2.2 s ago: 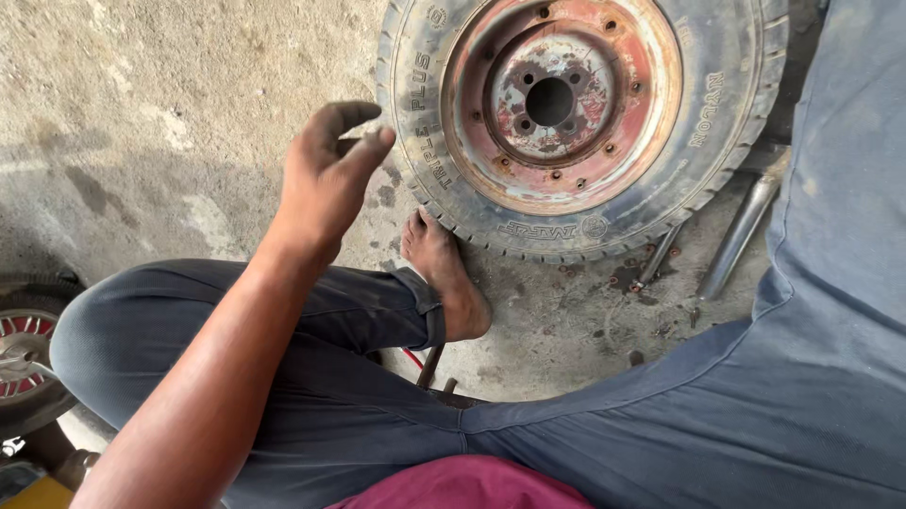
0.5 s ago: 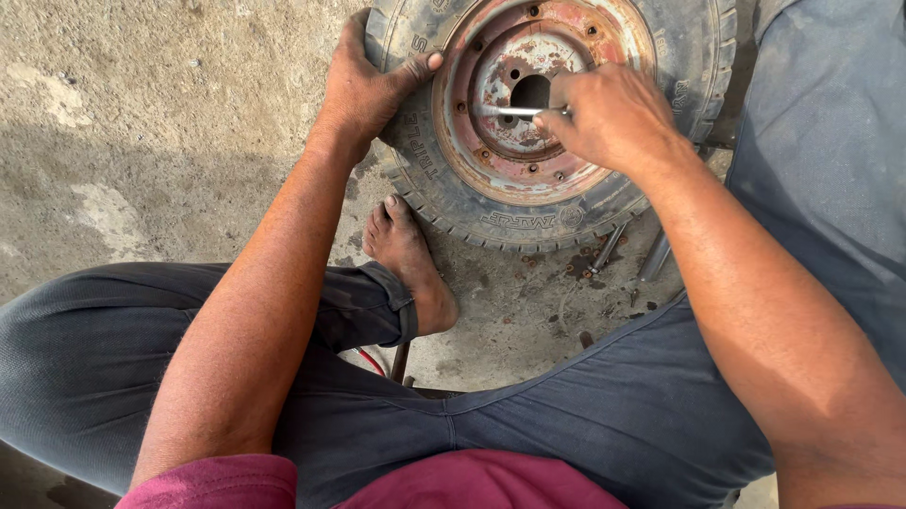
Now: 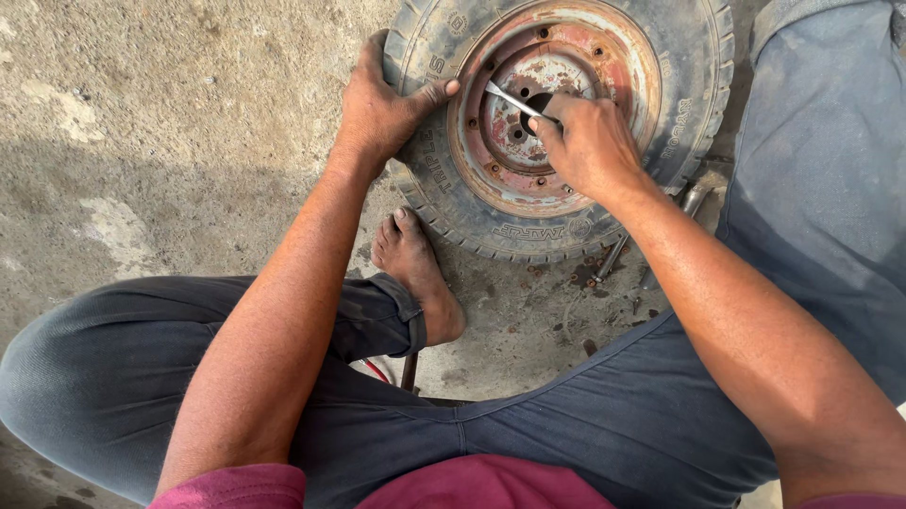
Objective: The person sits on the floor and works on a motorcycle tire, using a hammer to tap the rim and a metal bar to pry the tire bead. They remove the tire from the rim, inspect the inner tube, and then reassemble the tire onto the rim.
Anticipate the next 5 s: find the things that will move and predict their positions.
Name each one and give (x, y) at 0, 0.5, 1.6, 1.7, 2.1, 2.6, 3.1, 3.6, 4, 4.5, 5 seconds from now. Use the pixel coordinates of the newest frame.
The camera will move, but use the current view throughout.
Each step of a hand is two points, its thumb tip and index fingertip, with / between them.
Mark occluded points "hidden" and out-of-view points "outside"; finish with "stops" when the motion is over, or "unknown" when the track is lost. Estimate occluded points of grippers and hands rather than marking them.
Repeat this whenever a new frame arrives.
flat-head screwdriver: (532, 112) (524, 113) (528, 97) (534, 95) (565, 150) (560, 139) (561, 141) (550, 129) (550, 133) (530, 144) (546, 123)
left hand: (458, 93)/(386, 33) (452, 92)/(384, 36) (453, 90)/(388, 37) (453, 92)/(386, 36) (457, 95)/(397, 48) (461, 101)/(402, 57) (462, 101)/(410, 64) (462, 100)/(420, 77) (465, 101)/(427, 78) stops
right hand: (542, 124)/(546, 129) (519, 121)/(534, 108) (534, 108)/(549, 102) (540, 108)/(554, 103) (576, 158)/(582, 142) (579, 152)/(581, 133) (586, 152)/(579, 130) (572, 118)/(581, 116) (557, 138)/(564, 114) (538, 142)/(551, 117) (559, 140)/(579, 127)

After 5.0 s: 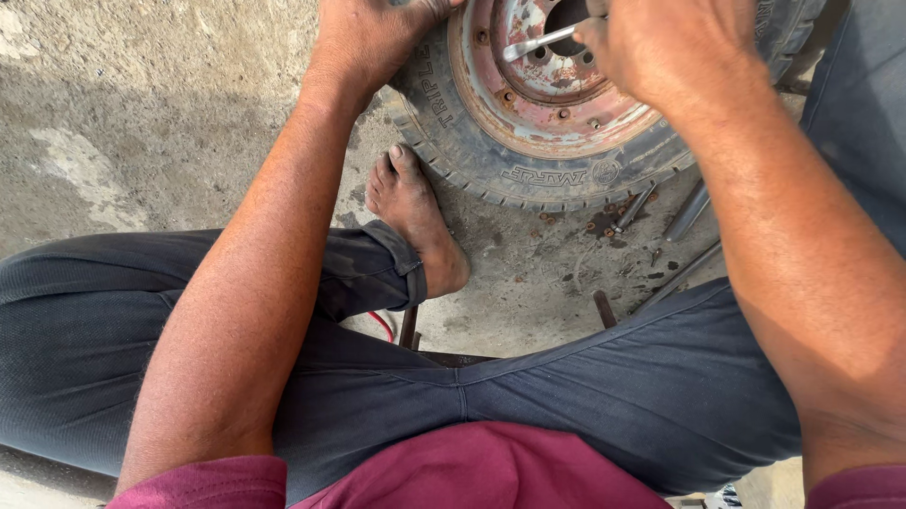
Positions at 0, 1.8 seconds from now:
tire on rusty red rim: (569, 25) (549, 30)
flat-head screwdriver: (563, 33) outside
left hand: (456, 6)/outside (457, 27)/outside
right hand: (579, 55)/(605, 37) (798, 55)/(845, 17)

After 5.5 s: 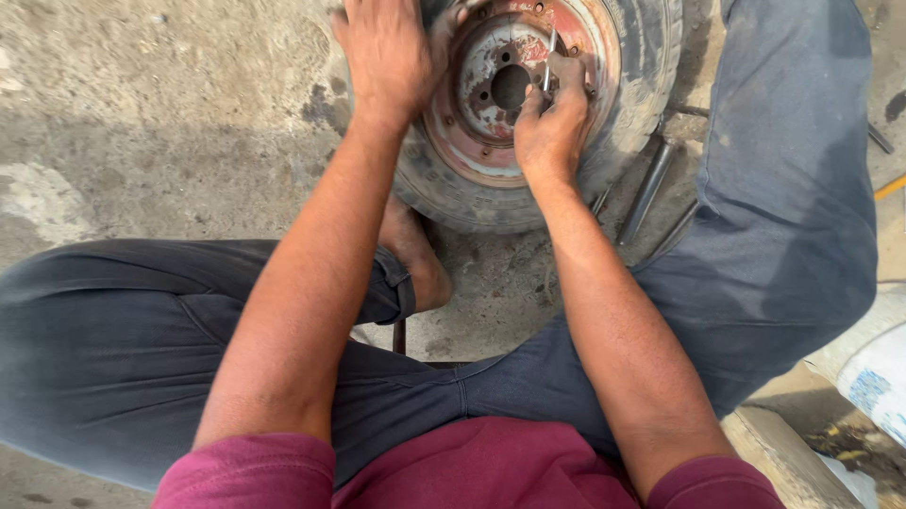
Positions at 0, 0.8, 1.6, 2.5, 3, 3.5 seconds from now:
flat-head screwdriver: (546, 78) (527, 53) (519, 56) (509, 105) (504, 99) (498, 98)
right hand: (531, 89)/(548, 57) (521, 73)/(527, 44) (514, 76)/(522, 43) (529, 122)/(526, 102) (508, 106)/(523, 96) (487, 103)/(504, 92)

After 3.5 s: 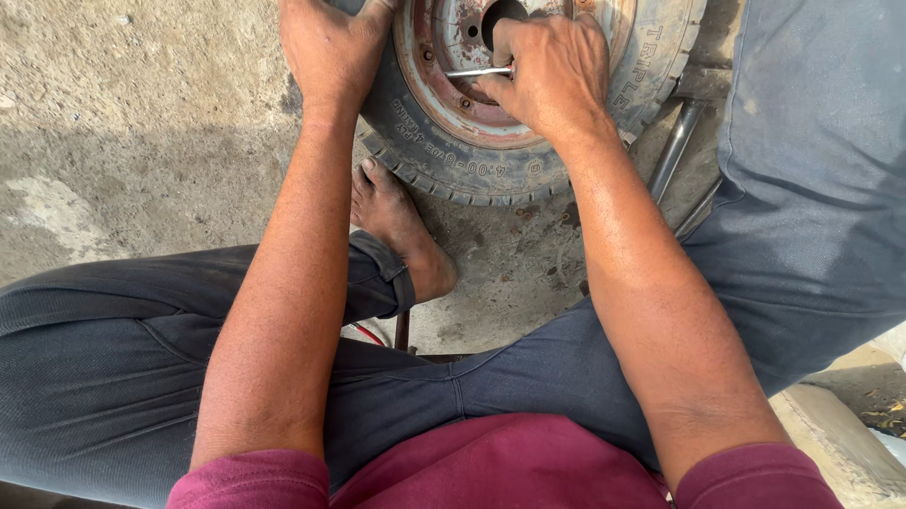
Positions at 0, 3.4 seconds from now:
tire on rusty red rim: (505, 25) (504, 44)
flat-head screwdriver: (498, 71) (713, 57)
left hand: outside (427, 26)/outside
right hand: (487, 78)/(505, 63) (688, 93)/(721, 69)

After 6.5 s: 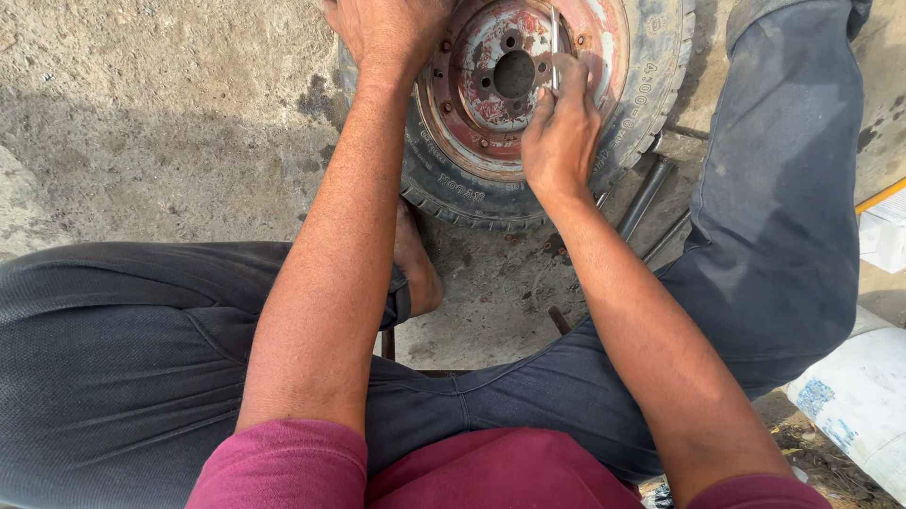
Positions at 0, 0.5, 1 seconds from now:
right hand: (548, 95)/(561, 58) (552, 112)/(567, 79) (528, 108)/(532, 87)

